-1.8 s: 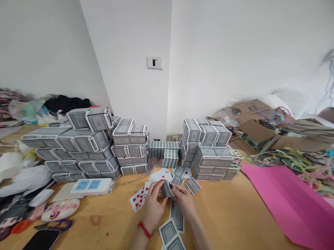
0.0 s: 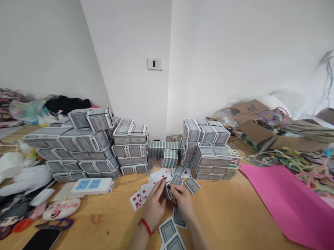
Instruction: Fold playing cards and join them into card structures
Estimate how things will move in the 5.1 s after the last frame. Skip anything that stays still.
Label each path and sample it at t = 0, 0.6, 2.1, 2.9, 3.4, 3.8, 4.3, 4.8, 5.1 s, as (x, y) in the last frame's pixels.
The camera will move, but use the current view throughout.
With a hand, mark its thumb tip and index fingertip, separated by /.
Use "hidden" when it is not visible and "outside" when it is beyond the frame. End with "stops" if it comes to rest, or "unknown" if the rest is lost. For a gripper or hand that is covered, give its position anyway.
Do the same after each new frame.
folded grey-backed playing card unit: (168, 191) (168, 192) (165, 190) (166, 194) (166, 196) (169, 193) (164, 188) (177, 181) (177, 181)
left hand: (162, 198)/(166, 180) (161, 200)/(166, 181) (158, 196)/(165, 180) (164, 189)/(164, 187) (163, 188)/(163, 196) (166, 191)/(165, 200) (159, 189)/(159, 200) (173, 200)/(172, 184) (169, 197)/(169, 184)
right hand: (171, 187)/(167, 188) (169, 188)/(167, 190) (168, 191)/(164, 191) (169, 189)/(167, 195) (169, 188)/(167, 195) (175, 185)/(174, 192) (168, 189)/(169, 197) (186, 181)/(186, 184) (188, 181)/(186, 181)

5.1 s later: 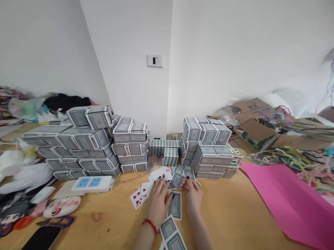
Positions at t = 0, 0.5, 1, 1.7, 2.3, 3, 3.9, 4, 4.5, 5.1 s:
two of hearts playing card: (164, 174) (164, 174) (164, 174) (163, 179) (173, 180) (173, 180) (176, 179) (176, 179) (171, 190) (172, 191)
ace of hearts playing card: hidden hidden hidden hidden (161, 176) (162, 176) (159, 178) (159, 178) (165, 181) (167, 184)
left hand: (169, 195)/(170, 182) (161, 189)/(158, 180) (159, 188)/(161, 185) (170, 195)/(173, 195) (161, 190)/(160, 180) (165, 191)/(168, 182) (161, 188)/(161, 190) (159, 187)/(159, 187) (162, 186)/(160, 179) (162, 187)/(162, 187)
right hand: (188, 180)/(186, 180) (182, 187)/(182, 192) (175, 188)/(175, 187) (173, 186)/(172, 184) (178, 181)/(177, 181) (179, 182)/(178, 180) (182, 181)/(180, 182) (181, 181)/(179, 182) (175, 185)/(172, 184) (175, 183)/(173, 187)

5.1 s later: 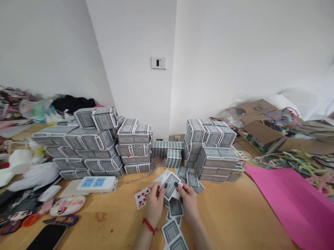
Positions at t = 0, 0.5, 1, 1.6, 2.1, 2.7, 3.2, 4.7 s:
two of hearts playing card: (176, 193) (175, 186) (171, 183) (173, 184) (171, 184) (172, 186) stops
ace of hearts playing card: (170, 185) (174, 185) (162, 183) (167, 184) (167, 187) (169, 190) stops
left hand: (165, 188)/(165, 189) (163, 187)/(163, 193) (163, 187)/(161, 180) (168, 190)/(167, 190) (160, 186)/(159, 181) (163, 189)/(164, 185) (164, 189)/(165, 184) (163, 191)/(166, 189)
right hand: (178, 185)/(176, 189) (182, 183)/(181, 186) (176, 187)/(176, 184) (177, 186)/(176, 189) (174, 189)/(172, 191) (175, 187)/(175, 192) (173, 188)/(173, 195) (174, 190)/(173, 198)

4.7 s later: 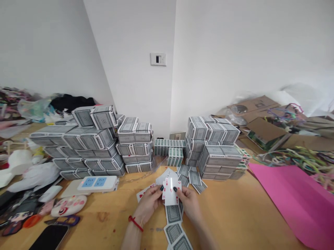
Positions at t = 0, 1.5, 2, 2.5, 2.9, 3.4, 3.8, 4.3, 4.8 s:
left hand: (165, 190)/(168, 188) (167, 188)/(167, 195) (163, 188)/(164, 195) (166, 188)/(171, 188) (169, 191)/(171, 197) (165, 188)/(167, 195) (167, 189)/(166, 198) (165, 187)/(163, 197) (163, 185)/(161, 197)
right hand: (176, 189)/(176, 197) (176, 190)/(176, 198) (172, 192)/(174, 201) (177, 187)/(175, 192) (177, 188)/(173, 187) (176, 189)/(173, 192) (175, 190)/(172, 194) (172, 192)/(171, 198) (172, 190)/(172, 199)

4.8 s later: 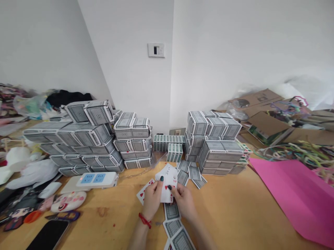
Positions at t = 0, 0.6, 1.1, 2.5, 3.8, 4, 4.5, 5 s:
ace of hearts playing card: (166, 189) (167, 188) (166, 190) (166, 186) (164, 184) stops
left hand: (162, 181)/(160, 193) (164, 183)/(162, 191) (163, 183)/(159, 193) (163, 185)/(165, 185) (160, 185)/(162, 181) stops

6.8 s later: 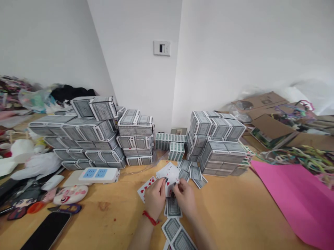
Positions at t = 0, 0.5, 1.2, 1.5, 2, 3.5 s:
right hand: (175, 185)/(177, 189) (175, 183)/(174, 185) (176, 182)/(175, 185) (177, 182)/(175, 184) (178, 182)/(175, 182) (173, 184)/(170, 186)

